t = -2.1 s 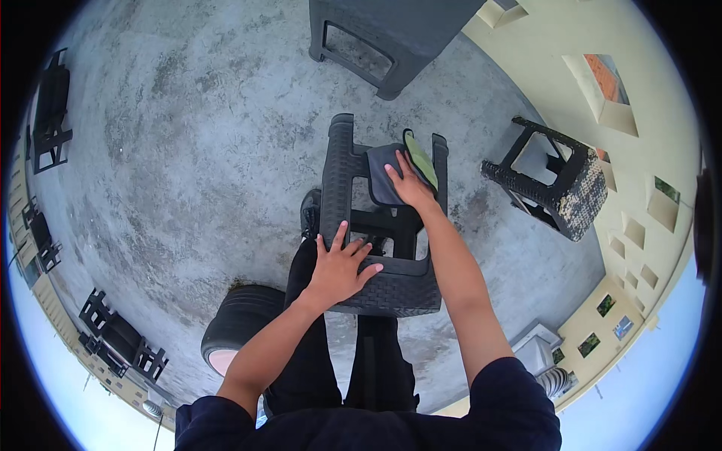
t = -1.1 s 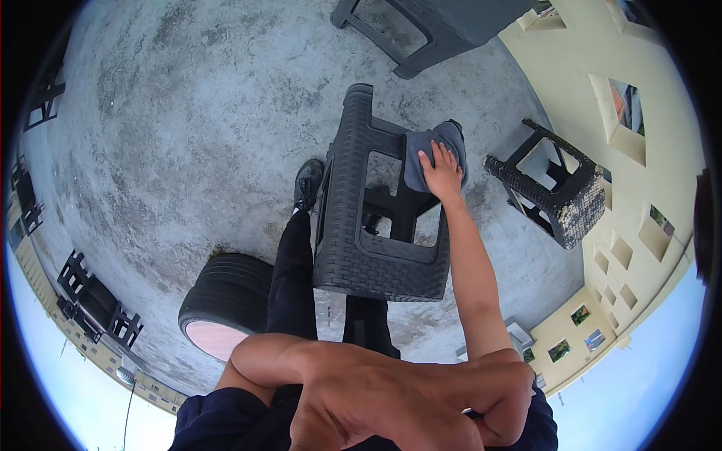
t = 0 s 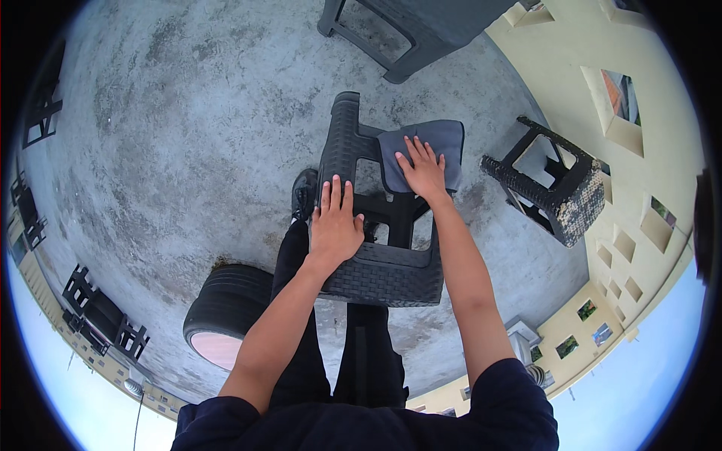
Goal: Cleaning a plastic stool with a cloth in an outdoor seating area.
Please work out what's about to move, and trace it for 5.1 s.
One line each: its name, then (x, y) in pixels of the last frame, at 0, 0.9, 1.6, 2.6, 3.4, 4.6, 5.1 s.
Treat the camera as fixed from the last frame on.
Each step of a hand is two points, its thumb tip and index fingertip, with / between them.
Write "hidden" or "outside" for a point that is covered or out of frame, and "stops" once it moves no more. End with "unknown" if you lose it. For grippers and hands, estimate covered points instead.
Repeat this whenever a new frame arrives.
gray and green cleaning cloth: (422, 156) (396, 150) (431, 159) (427, 202) (433, 140) (431, 154) (375, 137)
right hand: (397, 156)/(408, 138) (371, 157)/(381, 138) (423, 171)/(431, 154) (420, 221)/(428, 195) (433, 138)/(448, 138) (409, 153)/(419, 139) (346, 139)/(353, 125)

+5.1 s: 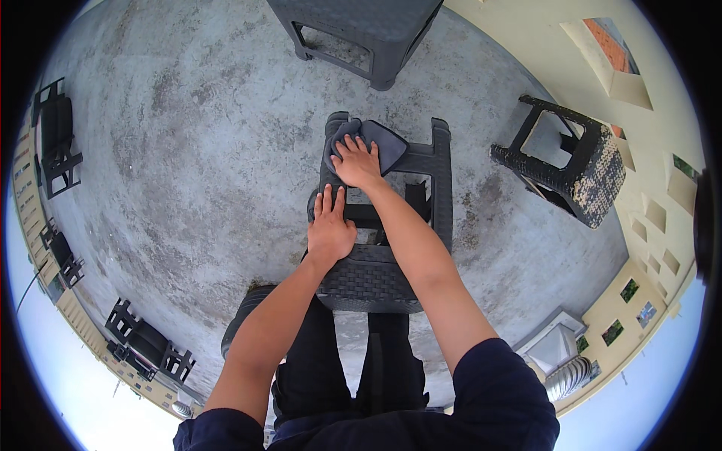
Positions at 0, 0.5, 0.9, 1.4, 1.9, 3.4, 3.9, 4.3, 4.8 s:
dark gray woven-pattern plastic stool: (384, 218) (386, 218) (384, 218) (383, 219) (383, 219) (387, 216) (382, 213) (387, 212) (361, 212)
gray and green cleaning cloth: (364, 149) (429, 156) (379, 150) (424, 155) (382, 148) (386, 252) (372, 257) (336, 211) (338, 150)
left hand: (344, 223)/(338, 187) (349, 223)/(341, 188) (350, 216)/(339, 189) (348, 218)/(337, 190) (350, 217)/(340, 189) (348, 211)/(339, 190) (315, 235)/(320, 221) (328, 233)/(325, 216) (327, 158)/(329, 158)
right hand: (336, 157)/(342, 141) (415, 163)/(424, 147) (350, 157)/(357, 141) (407, 160)/(413, 144) (357, 159)/(360, 143) (358, 286)/(354, 264) (357, 318)/(343, 300) (328, 248)/(327, 212) (335, 168)/(346, 145)

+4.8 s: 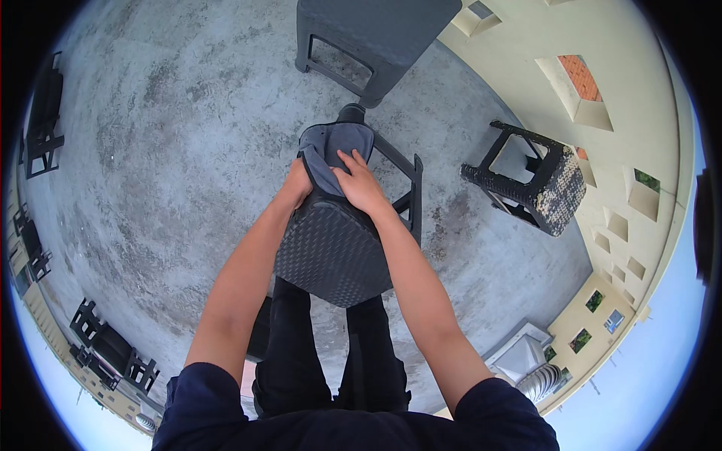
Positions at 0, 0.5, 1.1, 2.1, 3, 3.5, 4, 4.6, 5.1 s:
dark gray woven-pattern plastic stool: (350, 214) (324, 235) (344, 232) (344, 240) (343, 242) (337, 239) (340, 243) (342, 234) (343, 233)
gray and green cleaning cloth: (335, 156) (328, 196) (340, 233) (337, 231) (355, 156) (364, 173) (359, 181) (323, 265) (326, 267)
left hand: (322, 163)/(322, 164) (319, 211)/(312, 203) (328, 266)/(321, 233) (310, 250)/(313, 260) (319, 250)/(319, 267) (307, 245)/(307, 263) (309, 248)/(309, 264) (276, 245)/(290, 242) (266, 246)/(280, 236)
right hand: (332, 170)/(341, 152) (329, 220)/(333, 197) (325, 275)/(337, 240) (319, 247)/(328, 218) (348, 154)/(361, 139) (366, 182)/(372, 167) (341, 193)/(344, 177) (312, 321)/(301, 302) (305, 307)/(301, 291)

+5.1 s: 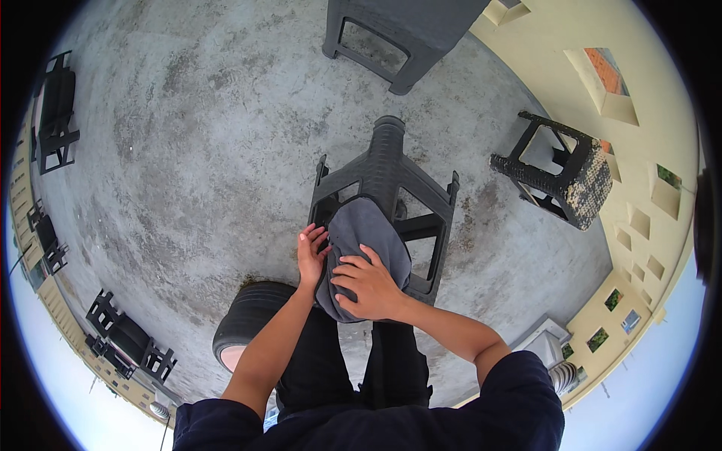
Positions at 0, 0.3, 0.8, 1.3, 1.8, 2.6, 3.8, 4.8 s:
dark gray woven-pattern plastic stool: (378, 220) (377, 229) (375, 231) (375, 227) (374, 217) (373, 220) (364, 203) (370, 205)
gray and green cleaning cloth: (363, 255) (381, 181) (380, 138) (385, 138) (366, 253) (355, 205) (398, 200) (411, 187)
left hand: (299, 232)/(312, 222) (304, 234)/(319, 227) (305, 235)/(322, 233) (313, 232)/(332, 232) (323, 252)/(328, 248) (349, 296)/(328, 237) (374, 290)/(381, 246) (341, 200)/(310, 165)
right hand: (340, 296)/(336, 279) (358, 193)/(356, 172) (370, 147)/(375, 125) (372, 145)/(382, 125) (352, 292)/(345, 262) (342, 230)/(348, 194) (393, 210)/(410, 183) (425, 177)/(434, 169)

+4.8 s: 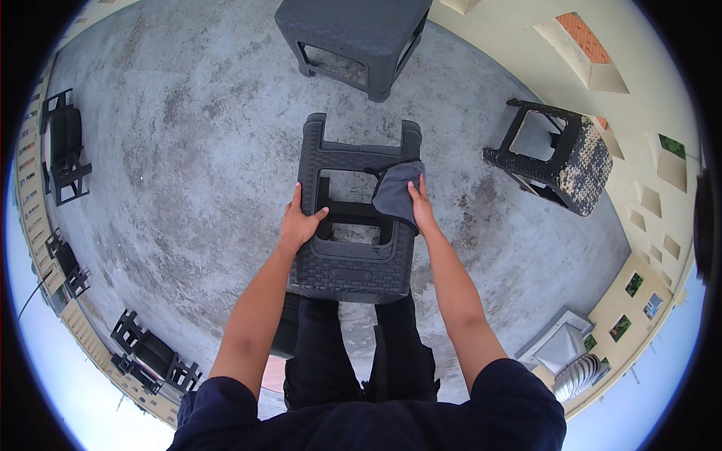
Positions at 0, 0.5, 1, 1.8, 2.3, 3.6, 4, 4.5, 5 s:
gray and green cleaning cloth: (398, 193) (341, 156) (411, 158) (392, 157) (387, 171) (364, 154) (399, 164) (367, 139) (416, 168)
left hand: (328, 213)/(298, 182) (333, 215)/(305, 183) (334, 215)/(307, 182) (333, 214)/(311, 180) stops
right hand: (409, 182)/(422, 172) (334, 155)/(334, 140) (403, 171)/(406, 150) (378, 160)/(384, 145) (392, 168)/(393, 170) (329, 158)/(332, 144) (391, 153)/(391, 146) (367, 118)/(380, 107) (413, 167)/(419, 157)

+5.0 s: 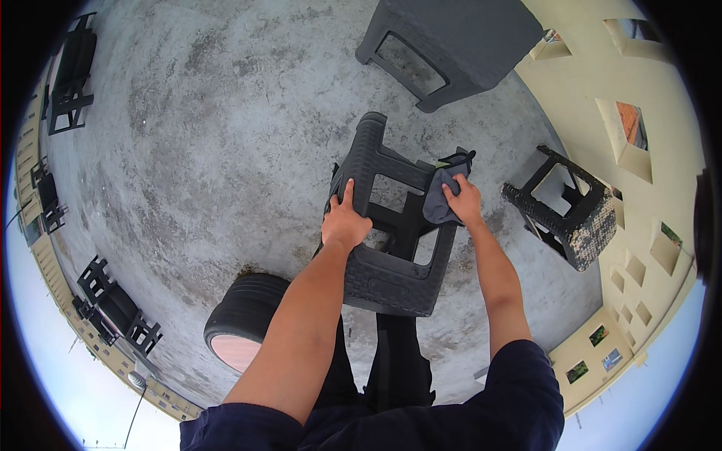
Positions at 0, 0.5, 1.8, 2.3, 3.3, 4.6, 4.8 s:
gray and green cleaning cloth: (447, 188) (389, 158) (377, 156) (447, 176) (442, 180) (444, 182) (417, 169)
right hand: (446, 187)/(452, 179) (370, 172)/(361, 148) (356, 165)/(349, 158) (440, 183)/(442, 170) (449, 181)/(451, 165) (453, 177)/(453, 164) (407, 163)/(408, 150)

